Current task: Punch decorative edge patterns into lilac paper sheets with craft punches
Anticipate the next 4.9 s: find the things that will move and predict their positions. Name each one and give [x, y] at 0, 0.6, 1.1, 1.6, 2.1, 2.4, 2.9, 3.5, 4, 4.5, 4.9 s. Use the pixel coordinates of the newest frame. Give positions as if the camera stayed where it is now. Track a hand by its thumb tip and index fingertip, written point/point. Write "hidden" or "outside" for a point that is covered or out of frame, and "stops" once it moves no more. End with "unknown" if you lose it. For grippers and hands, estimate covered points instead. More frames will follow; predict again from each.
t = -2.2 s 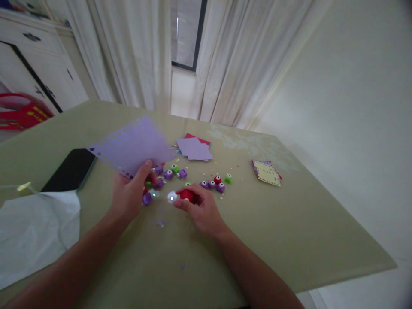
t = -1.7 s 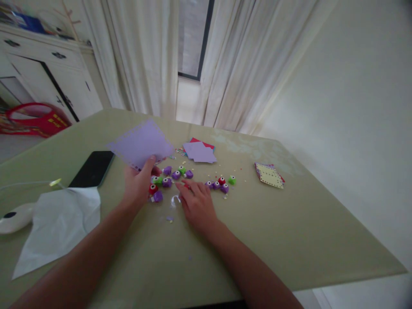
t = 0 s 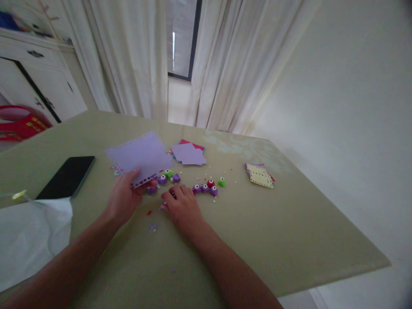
lilac paper sheet with punched edges: [140, 157] [150, 163] [158, 164] [158, 165] [160, 172] [162, 173] [164, 175] [156, 167] [148, 161] [130, 151] [146, 160]
purple craft punch: [197, 190] [183, 186] [185, 187] [185, 187] [186, 183] [187, 185] [188, 186] [185, 201] [189, 191] [189, 189] [196, 184]
left hand: [144, 169]/[144, 170] [151, 173]/[152, 175] [167, 180]/[164, 183] [167, 181]/[165, 185] [170, 185]/[167, 187] [171, 186]/[168, 189] [173, 188]/[170, 190] [166, 180]/[161, 185] [161, 175]/[156, 180] [149, 167]/[146, 172] [161, 175]/[157, 180]
right hand: [161, 205]/[163, 200] [186, 180]/[179, 182] [184, 183]/[183, 181] [179, 189]/[184, 178] [186, 183]/[186, 182] [186, 182]/[185, 185] [183, 183]/[184, 190] [172, 201]/[174, 198] [184, 193]/[184, 183] [183, 192]/[185, 181] [183, 185]/[187, 178]

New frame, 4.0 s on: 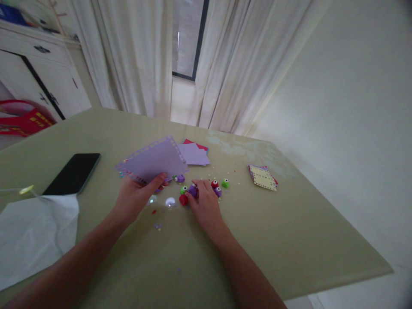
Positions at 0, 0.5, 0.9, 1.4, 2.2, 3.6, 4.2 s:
lilac paper sheet with punched edges: [156, 160] [138, 150] [153, 159] [158, 162] [166, 169] [170, 172] [166, 168]
purple craft punch: [193, 191] [193, 189] [200, 185] [200, 187] [196, 187] stops
left hand: [168, 175]/[163, 179] [156, 166]/[153, 171] [168, 175]/[163, 179] [169, 176]/[164, 181] [174, 182]/[169, 187] [177, 187]/[171, 192] [173, 183]/[169, 189]
right hand: [188, 193]/[189, 183] [188, 192]/[190, 181] [189, 185]/[192, 178] [190, 183]/[191, 186] [191, 185]/[187, 193] [189, 188]/[185, 199] [183, 195]/[190, 193]

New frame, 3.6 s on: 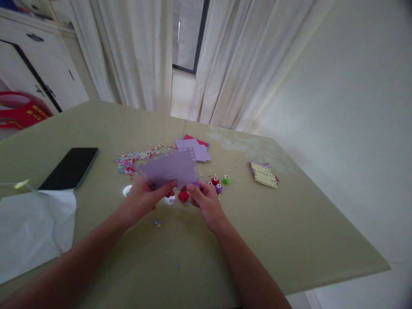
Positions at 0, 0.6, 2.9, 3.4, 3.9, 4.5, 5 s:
lilac paper sheet with punched edges: [169, 168] [166, 164] [184, 185] [195, 199] [204, 194] stops
purple craft punch: [194, 185] [194, 186] [214, 192] hidden hidden hidden hidden
left hand: [176, 183]/[171, 188] [172, 180]/[168, 185] [177, 182]/[171, 180] [181, 189]/[176, 188] [177, 189]/[177, 179] [177, 191]/[177, 184] [185, 195]/[179, 189]
right hand: [189, 185]/[184, 195] [183, 192]/[190, 189] unknown

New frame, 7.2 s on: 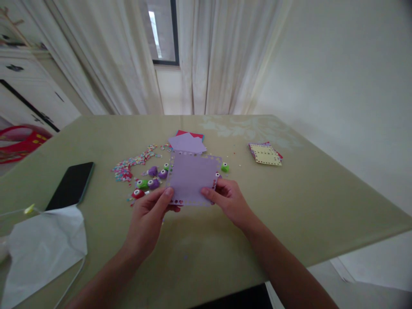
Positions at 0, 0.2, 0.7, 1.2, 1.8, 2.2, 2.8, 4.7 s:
left hand: [175, 190]/[176, 196] [176, 190]/[177, 197] [181, 192]/[180, 198] [181, 192]/[179, 197] [175, 195]/[173, 204] [179, 194]/[177, 202] [174, 189]/[177, 190] [192, 203]/[195, 199]
right hand: [202, 191]/[200, 192] [202, 190]/[201, 193] [208, 180]/[214, 187] [211, 179]/[213, 186] [215, 184]/[218, 192] [211, 189]/[215, 194] [207, 183]/[211, 187] unknown

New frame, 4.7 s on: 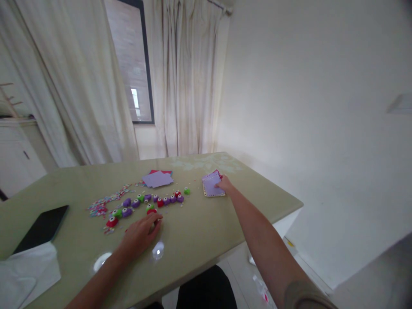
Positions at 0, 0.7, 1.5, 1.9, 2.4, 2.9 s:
lilac paper sheet with punched edges: hidden [177, 206] [176, 206] [178, 209] [176, 224] [174, 215]
stack of punched colored sheets: [214, 187] [178, 199] [176, 199] [179, 202] [176, 217] [174, 210]
left hand: [159, 220]/[162, 219] [174, 209]/[170, 202] [169, 211]/[167, 201] [166, 214]/[169, 204] [163, 233]/[165, 219] [162, 224]/[163, 211]

